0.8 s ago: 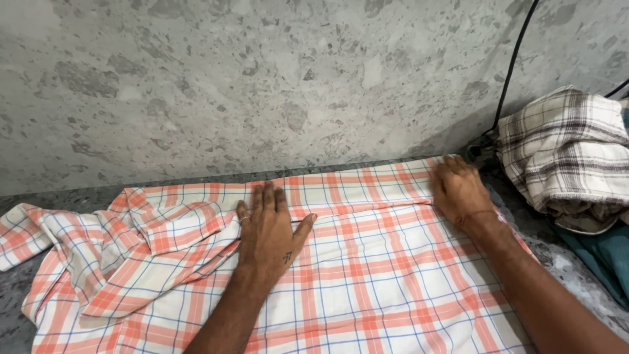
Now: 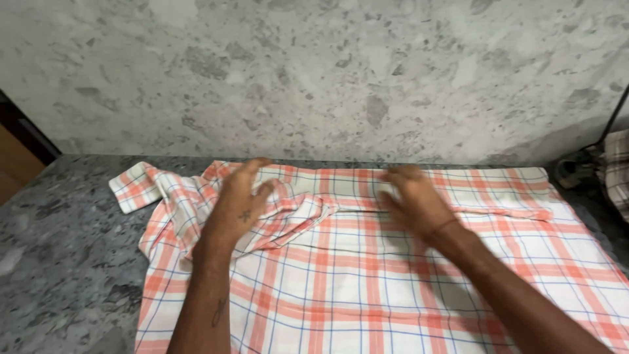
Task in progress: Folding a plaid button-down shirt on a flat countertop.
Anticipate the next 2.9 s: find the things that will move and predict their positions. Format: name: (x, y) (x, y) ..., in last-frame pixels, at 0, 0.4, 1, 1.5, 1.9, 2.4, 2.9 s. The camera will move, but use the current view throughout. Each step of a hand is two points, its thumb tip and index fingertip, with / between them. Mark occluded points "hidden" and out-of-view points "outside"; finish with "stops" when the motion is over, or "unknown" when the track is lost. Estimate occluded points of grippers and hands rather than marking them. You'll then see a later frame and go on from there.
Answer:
left hand: (278, 186)/(270, 165) (194, 196)/(150, 191) (275, 183)/(267, 109) (323, 202)/(372, 149) (322, 199)/(350, 163) (276, 199)/(279, 186) (269, 195)/(265, 196)
right hand: (382, 196)/(381, 180) (227, 275)/(224, 249) (243, 256)/(251, 205) (302, 224)/(309, 223) (340, 214)/(366, 167) (416, 184)/(411, 176) (450, 164)/(448, 156)

